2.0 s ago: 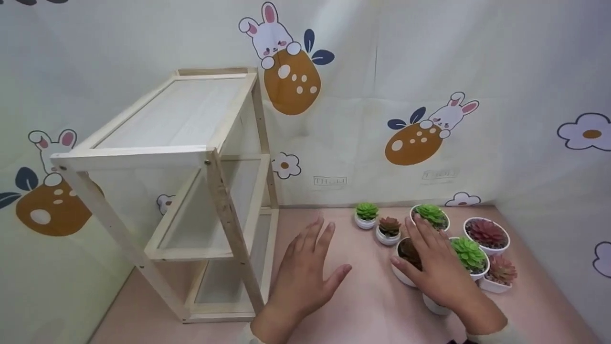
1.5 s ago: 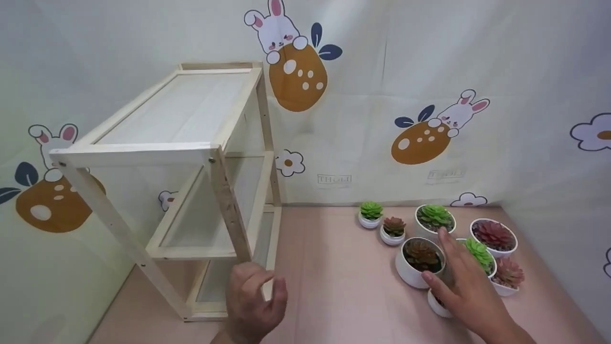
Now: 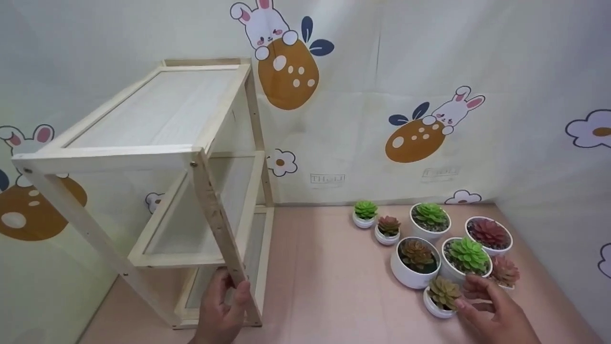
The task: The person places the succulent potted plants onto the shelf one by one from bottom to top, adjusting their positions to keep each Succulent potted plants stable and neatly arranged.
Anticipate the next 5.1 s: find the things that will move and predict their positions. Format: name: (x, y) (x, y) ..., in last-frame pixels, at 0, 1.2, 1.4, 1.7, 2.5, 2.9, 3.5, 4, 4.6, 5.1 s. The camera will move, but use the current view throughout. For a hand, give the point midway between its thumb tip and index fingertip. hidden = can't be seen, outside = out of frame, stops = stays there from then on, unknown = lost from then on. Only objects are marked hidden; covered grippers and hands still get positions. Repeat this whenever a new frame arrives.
small white pot with yellowish succulent: (442, 298) (441, 298) (441, 298) (441, 298) (442, 298) (440, 299) (438, 301) (424, 304) (399, 282) (366, 261)
right hand: (456, 292) (440, 304) (439, 305) (439, 306) (439, 306) (438, 308) (437, 308) (428, 310) (405, 288) (375, 264)

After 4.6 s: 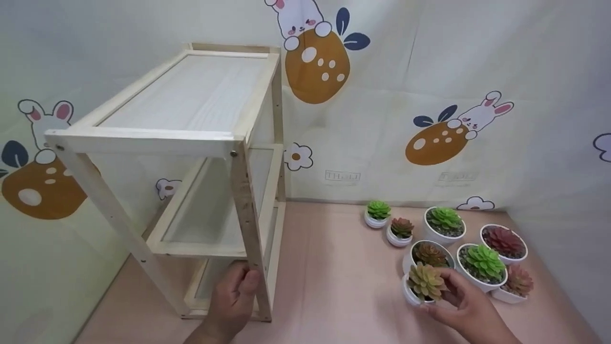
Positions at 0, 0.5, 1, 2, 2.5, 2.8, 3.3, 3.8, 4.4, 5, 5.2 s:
small white pot with yellowish succulent: (423, 286) (395, 262) (372, 242) (331, 218) (312, 209) (306, 207) (294, 209) (288, 210) stops
right hand: (419, 292) (391, 265) (366, 247) (326, 223) (308, 216) (300, 215) (290, 214) (281, 215) (276, 216) stops

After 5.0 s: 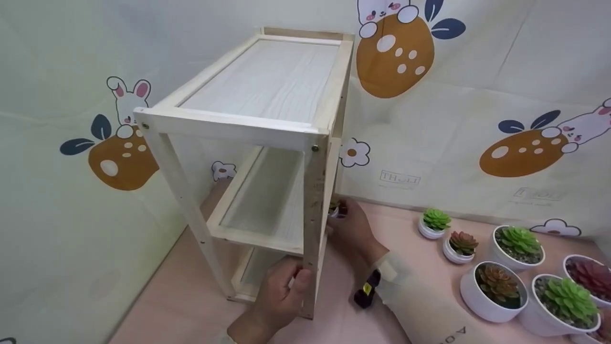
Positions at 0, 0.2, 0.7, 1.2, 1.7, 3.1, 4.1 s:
right hand: (322, 209) (322, 209) (319, 208) (322, 211) (327, 214) (368, 230) (440, 261)

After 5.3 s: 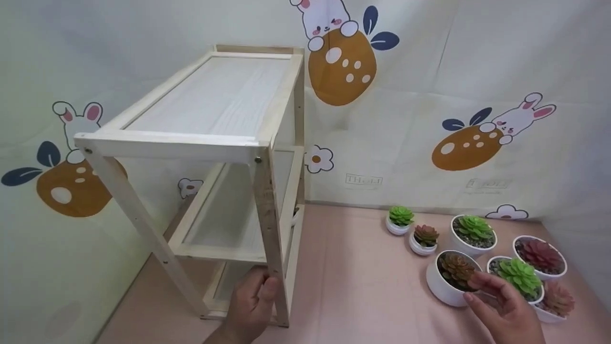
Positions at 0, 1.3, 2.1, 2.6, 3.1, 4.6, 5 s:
large white pot with brown succulent: (453, 277) (453, 277) (447, 270) (447, 270) (446, 271) (444, 272) (440, 271)
right hand: (465, 286) (462, 294) (451, 277) (443, 276) (442, 278) stops

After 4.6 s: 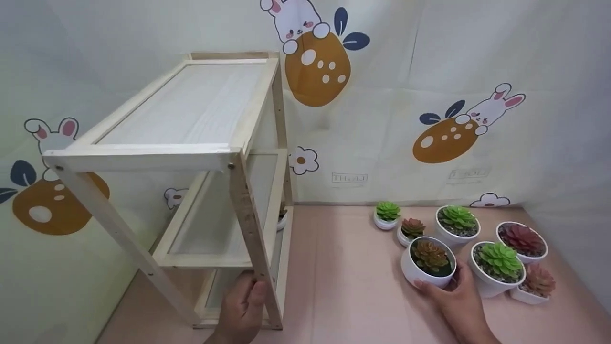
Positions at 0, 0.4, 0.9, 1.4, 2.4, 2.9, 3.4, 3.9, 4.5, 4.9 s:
large white pot with brown succulent: (429, 263) (425, 262) (412, 259) (390, 254) (339, 247) (317, 245) (301, 246) (295, 247) (291, 245) (288, 245)
right hand: (429, 270) (426, 271) (413, 268) (391, 261) (339, 253) (318, 250) (302, 250) (297, 251) (292, 249) (288, 249)

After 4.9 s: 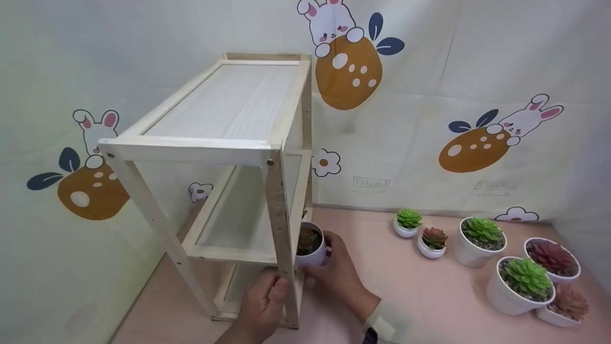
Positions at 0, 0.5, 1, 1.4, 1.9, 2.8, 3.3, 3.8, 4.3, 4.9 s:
right hand: (307, 250) (304, 251) (301, 252) (300, 255) (298, 258) (299, 260) (313, 256) (340, 255) (369, 256) (410, 258)

